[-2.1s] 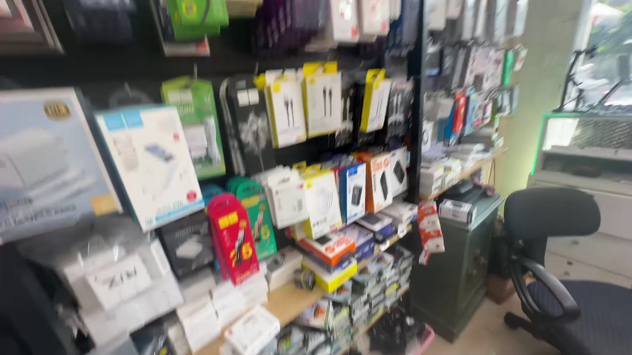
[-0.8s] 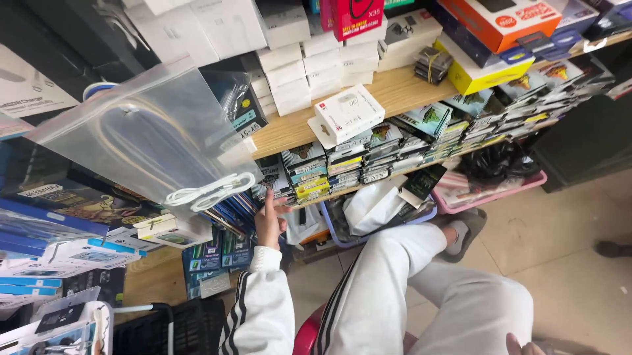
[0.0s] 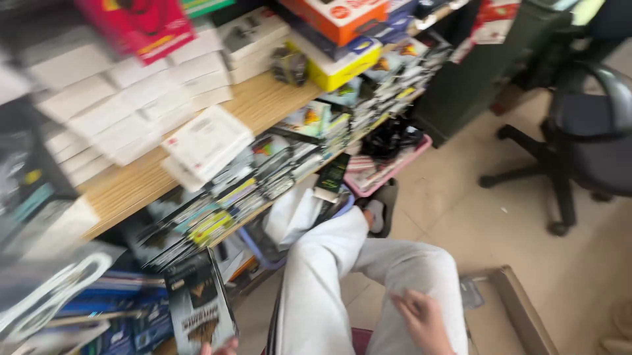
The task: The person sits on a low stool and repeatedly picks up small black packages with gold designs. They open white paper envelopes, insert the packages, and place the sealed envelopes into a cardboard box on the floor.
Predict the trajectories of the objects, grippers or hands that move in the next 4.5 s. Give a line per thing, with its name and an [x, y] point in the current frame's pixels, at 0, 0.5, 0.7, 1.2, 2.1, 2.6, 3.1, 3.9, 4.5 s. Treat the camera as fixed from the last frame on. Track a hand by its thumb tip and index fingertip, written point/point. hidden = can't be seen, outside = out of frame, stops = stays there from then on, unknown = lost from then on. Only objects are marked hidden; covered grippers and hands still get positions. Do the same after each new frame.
black and silver screen protector box: [268, 254] [365, 279] [374, 257] [372, 259] [369, 258] [366, 258] stops
right hand: [393, 297]/[416, 315] [402, 271]/[384, 266] [403, 269]/[395, 255] [400, 271]/[395, 257] stops

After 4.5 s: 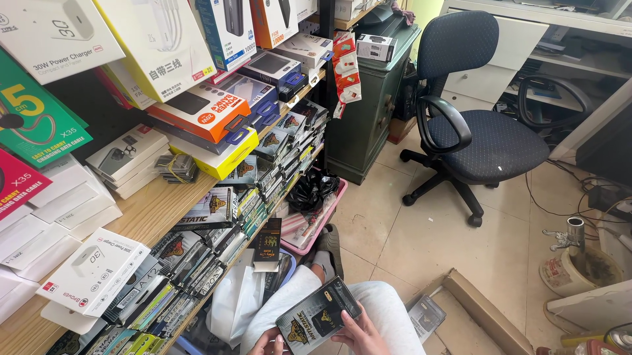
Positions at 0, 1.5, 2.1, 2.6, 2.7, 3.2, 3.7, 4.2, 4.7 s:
black and silver screen protector box: [317, 317] [321, 312] [317, 319] [376, 274] [395, 270] [502, 324] outside hidden hidden
stack of white paper envelopes: hidden hidden hidden [301, 308] [299, 309] [294, 332] [298, 335] [292, 334] outside
left hand: [279, 338]/[281, 329] [282, 339]/[284, 327] [291, 330]/[301, 321] [287, 318]/[283, 310] [284, 318]/[279, 309] [277, 316]/[289, 315] [285, 316]/[292, 318] [280, 323]/[286, 320] [291, 333]/[310, 345]
right hand: [345, 313]/[343, 300] [348, 308]/[343, 297] [325, 340]/[326, 310] [411, 274]/[407, 266] [430, 270]/[420, 266] [517, 317]/[508, 317] outside [429, 288]/[426, 284] [298, 344]/[288, 311]

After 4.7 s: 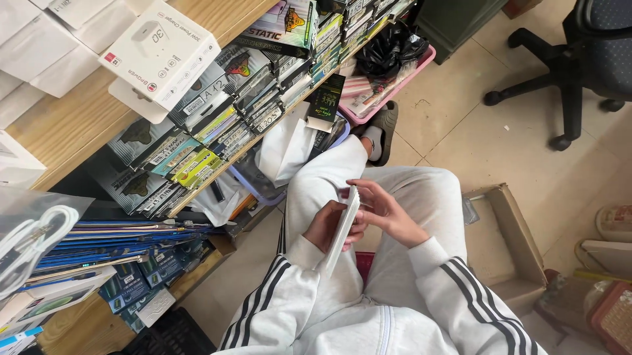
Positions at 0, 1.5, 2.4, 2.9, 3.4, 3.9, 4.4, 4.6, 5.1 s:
stack of white paper envelopes: [341, 232] [384, 129] [391, 120] [401, 134] [396, 140] [396, 135] [382, 131] [383, 132] [378, 130]
black screen protector with gold design: hidden hidden hidden hidden [425, 105] [426, 89] [438, 90] [418, 95] [407, 95]
left hand: [345, 201]/[360, 217] [377, 125]/[382, 126] [362, 113]/[376, 111] [392, 137]/[392, 147] [399, 141]/[387, 153] [397, 134]/[385, 153] [384, 127]/[378, 144] [386, 128]/[381, 143] [382, 124]/[379, 139]
right hand: [354, 212]/[350, 180] [423, 99]/[423, 89] [449, 90]/[452, 77] [446, 90]/[434, 97] [414, 109]/[419, 101] [442, 91]/[440, 94] [468, 83]/[465, 89] [442, 83]/[436, 88] [434, 88]/[450, 60]

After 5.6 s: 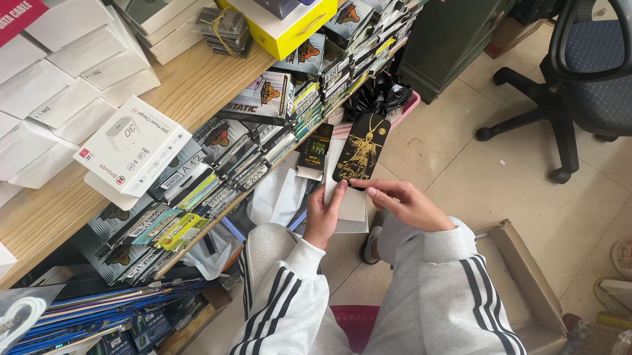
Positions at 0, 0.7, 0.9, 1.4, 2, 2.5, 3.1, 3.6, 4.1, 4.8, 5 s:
stack of white paper envelopes: [345, 192] [354, 195] [346, 192] [359, 200] [356, 197] [357, 198] [358, 198] [347, 192] [353, 195] [349, 193] [354, 195]
black screen protector with gold design: [361, 151] [376, 159] [365, 152] [386, 167] [382, 161] [383, 164] [381, 164] [366, 152] [376, 157] [369, 153] [378, 159]
left hand: [344, 180]/[348, 195] [355, 188]/[356, 203] [348, 183]/[351, 197] [363, 195]/[361, 209] [359, 192]/[358, 205] [361, 192]/[359, 208] [362, 192]/[360, 208] [349, 184]/[349, 200] [355, 188]/[356, 202] [349, 185]/[351, 198] [356, 189]/[358, 201]
right hand: [371, 192]/[354, 182] [383, 176]/[380, 142] [367, 199]/[350, 179] [405, 159]/[413, 124] [373, 189]/[357, 177] [382, 176]/[382, 141] [403, 160]/[404, 131] [367, 195]/[352, 176] [401, 161]/[406, 126] [379, 179]/[365, 166] [399, 161]/[406, 127]

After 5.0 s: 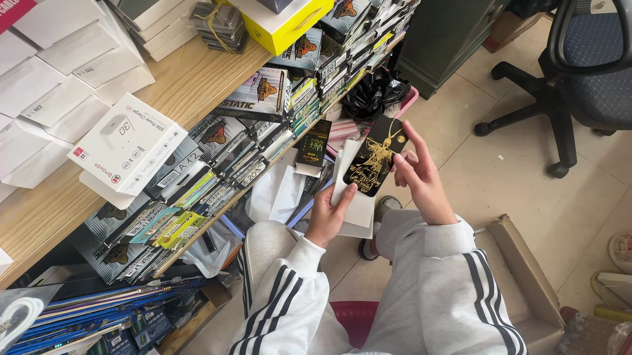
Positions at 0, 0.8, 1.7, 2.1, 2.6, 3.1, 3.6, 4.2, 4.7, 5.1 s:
black screen protector with gold design: [376, 156] [364, 150] [369, 152] [363, 151] [378, 158] [362, 150] [377, 156] [378, 159] [384, 165] [373, 155]
left hand: [355, 186]/[356, 198] [347, 181]/[349, 194] [350, 183]/[351, 198] [344, 181]/[349, 192] [355, 188]/[357, 198] [343, 181]/[347, 194] [354, 187]/[356, 199] [355, 188]/[357, 199] [362, 192]/[361, 206] [353, 185]/[355, 198]
right hand: [398, 158]/[405, 124] [365, 203]/[351, 173] [368, 193]/[357, 160] [369, 197]/[353, 187] [394, 162]/[394, 133] [367, 196]/[352, 180] [392, 164]/[390, 135] [367, 197]/[351, 181] [397, 157]/[405, 123] [368, 191]/[353, 179]

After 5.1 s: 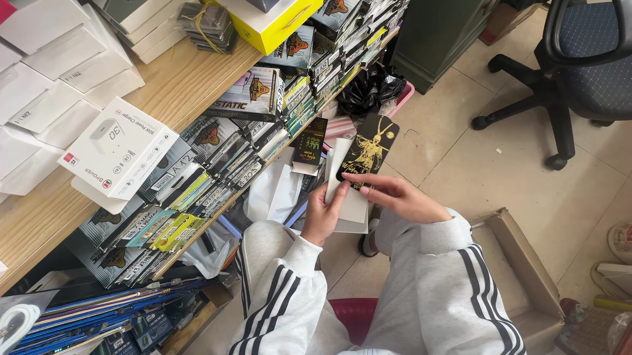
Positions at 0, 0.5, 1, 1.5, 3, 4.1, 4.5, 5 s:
black screen protector with gold design: [367, 152] [374, 157] [354, 145] [373, 155] [377, 157] [374, 156] [370, 154] [356, 147]
right hand: [363, 188]/[348, 177] [392, 156]/[399, 122] [364, 198]/[347, 183] [390, 158]/[392, 126] [363, 197]/[348, 183] [376, 174]/[364, 152] [380, 167]/[382, 130] [368, 186]/[352, 177]

